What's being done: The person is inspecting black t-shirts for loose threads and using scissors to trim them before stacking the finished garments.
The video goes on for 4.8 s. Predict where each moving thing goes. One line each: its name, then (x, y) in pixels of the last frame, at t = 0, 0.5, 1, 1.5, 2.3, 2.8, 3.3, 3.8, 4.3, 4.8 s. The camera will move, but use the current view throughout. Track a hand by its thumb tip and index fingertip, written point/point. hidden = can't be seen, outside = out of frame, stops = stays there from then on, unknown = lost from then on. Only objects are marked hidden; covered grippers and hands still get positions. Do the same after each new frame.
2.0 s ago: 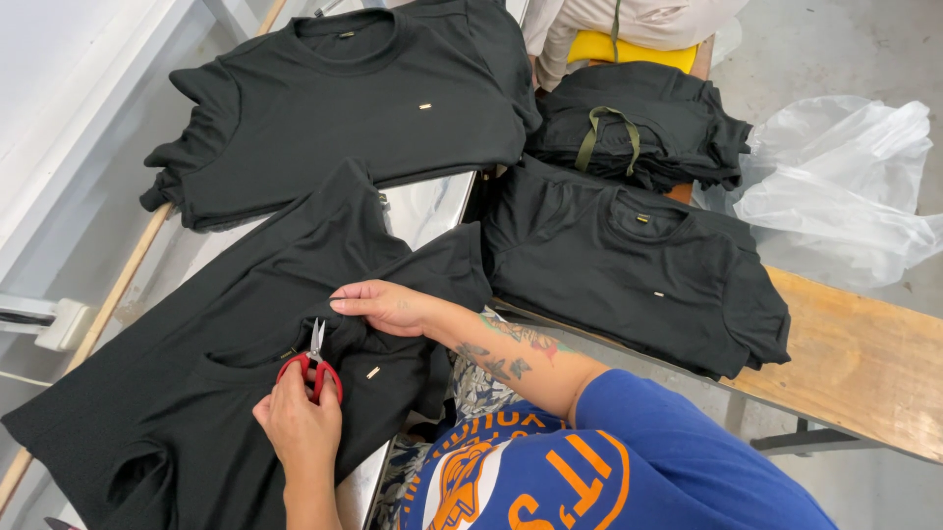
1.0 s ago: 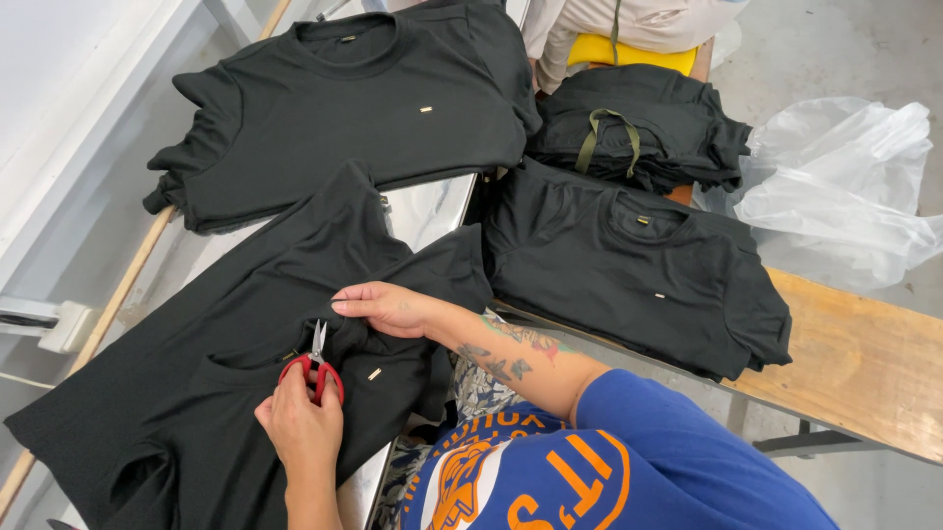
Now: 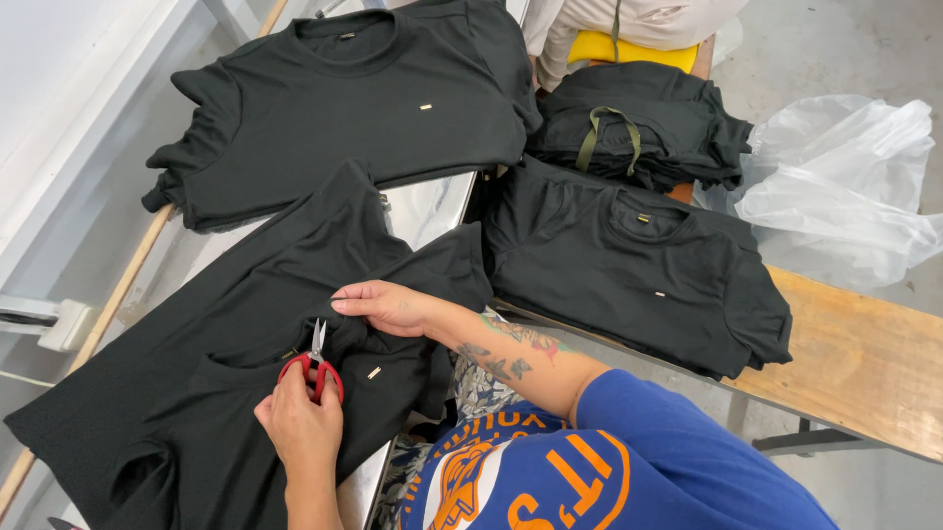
black t-shirt: (249, 365) (249, 364) (249, 363) (250, 364) (249, 364) (250, 365) (249, 364) (249, 365) (251, 365) (239, 392)
left hand: (327, 376)/(313, 367) (326, 376)/(314, 370) (327, 376)/(314, 366) (328, 375)/(314, 366) (328, 376)/(314, 365) (328, 376)/(314, 367) (329, 377)/(316, 370) (328, 376)/(315, 369) (324, 376)/(310, 363) (315, 375)/(293, 359)

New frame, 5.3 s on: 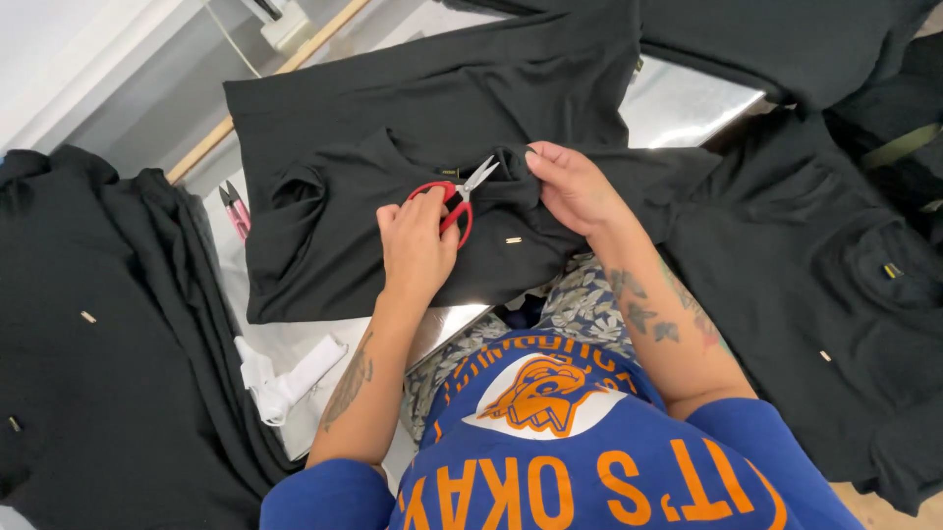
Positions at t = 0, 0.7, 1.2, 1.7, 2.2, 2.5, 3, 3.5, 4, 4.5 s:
red-handled scissors: (458, 194) (412, 171) (214, 268) (227, 312) stops
black t-shirt: (420, 165) (446, 196) (431, 208) (421, 213) (396, 212) (389, 219) (441, 206) (431, 176) (441, 179) (432, 187)
left hand: (449, 219)/(446, 196) (421, 195)/(409, 188) (234, 282)/(222, 307) (270, 235)/(253, 226) (187, 212)/(175, 211) (250, 224)/(234, 204) (329, 157)/(328, 144) (317, 142)/(307, 121) (353, 170)/(335, 140) (390, 265)/(385, 243)
right hand: (528, 158)/(521, 160) (525, 161)/(517, 165) (532, 158)/(519, 160) (532, 151)/(525, 150) (540, 104)/(530, 95) (498, 133)/(491, 93) (595, 152)/(618, 151) (537, 107)/(545, 69) (543, 141)/(545, 108) (616, 234)/(568, 232)

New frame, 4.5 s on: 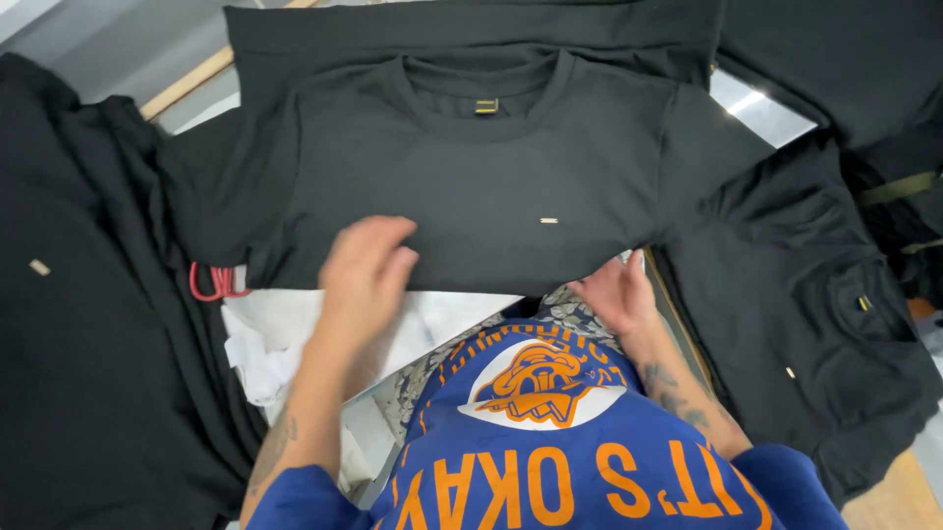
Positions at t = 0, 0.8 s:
left hand: (412, 251)/(411, 226) (429, 296)/(439, 271)
right hand: (644, 245)/(592, 234) (712, 245)/(664, 207)

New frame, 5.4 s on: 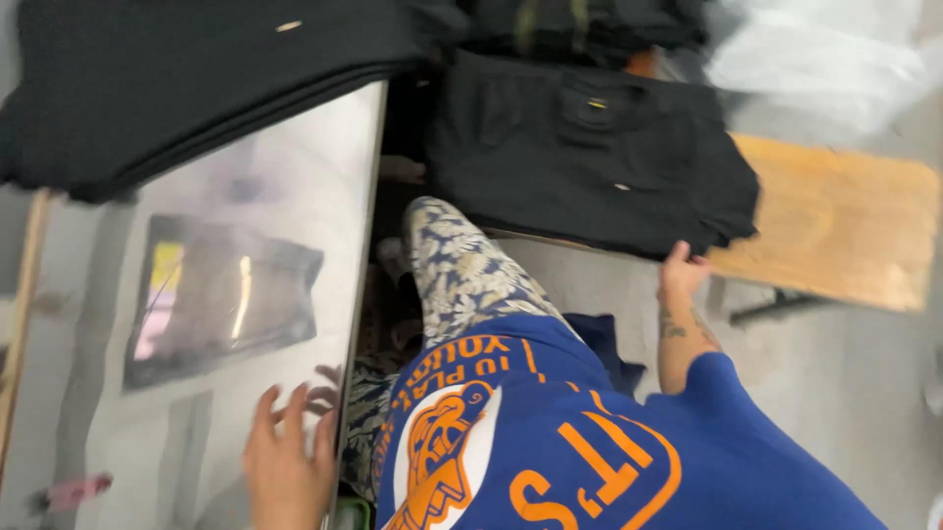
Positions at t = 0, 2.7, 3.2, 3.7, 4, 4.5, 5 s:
black t-shirt: (589, 162) (592, 199) (295, 189) (107, 262) (184, 296) (204, 291) (230, 259)
left hand: (325, 416)/(303, 388) (494, 335)/(492, 273) (45, 335)/(92, 327) outside (131, 529)/(123, 502) (189, 339)/(139, 329) (121, 237)/(76, 228)

